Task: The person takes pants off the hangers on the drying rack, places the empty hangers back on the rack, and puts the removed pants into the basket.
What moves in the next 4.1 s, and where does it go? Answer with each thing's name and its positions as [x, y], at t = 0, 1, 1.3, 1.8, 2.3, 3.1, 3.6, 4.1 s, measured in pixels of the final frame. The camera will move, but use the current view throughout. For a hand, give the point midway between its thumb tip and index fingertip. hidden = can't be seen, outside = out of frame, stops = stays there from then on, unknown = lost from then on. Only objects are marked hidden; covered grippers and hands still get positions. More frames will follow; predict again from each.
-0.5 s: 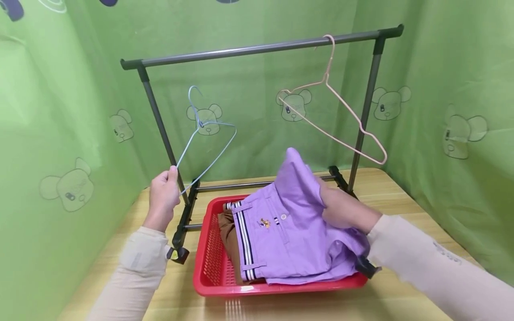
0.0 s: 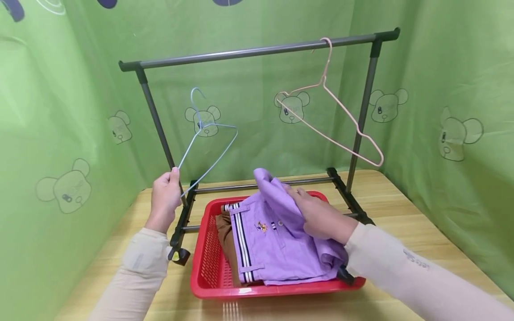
purple pants: [283, 239] [279, 244] [279, 244] [277, 246] [276, 246] [284, 245] [293, 245] [296, 245]
light blue wire hanger: [203, 143] [205, 145] [206, 144] [209, 145] [212, 139] [213, 133] [213, 127] [209, 123]
left hand: [191, 176] [191, 177] [192, 176] [195, 175] [197, 172] [198, 167] [197, 162] [196, 158]
right hand: [308, 204] [293, 226] [291, 229] [294, 234] [295, 241] [298, 231] [313, 216] [346, 204]

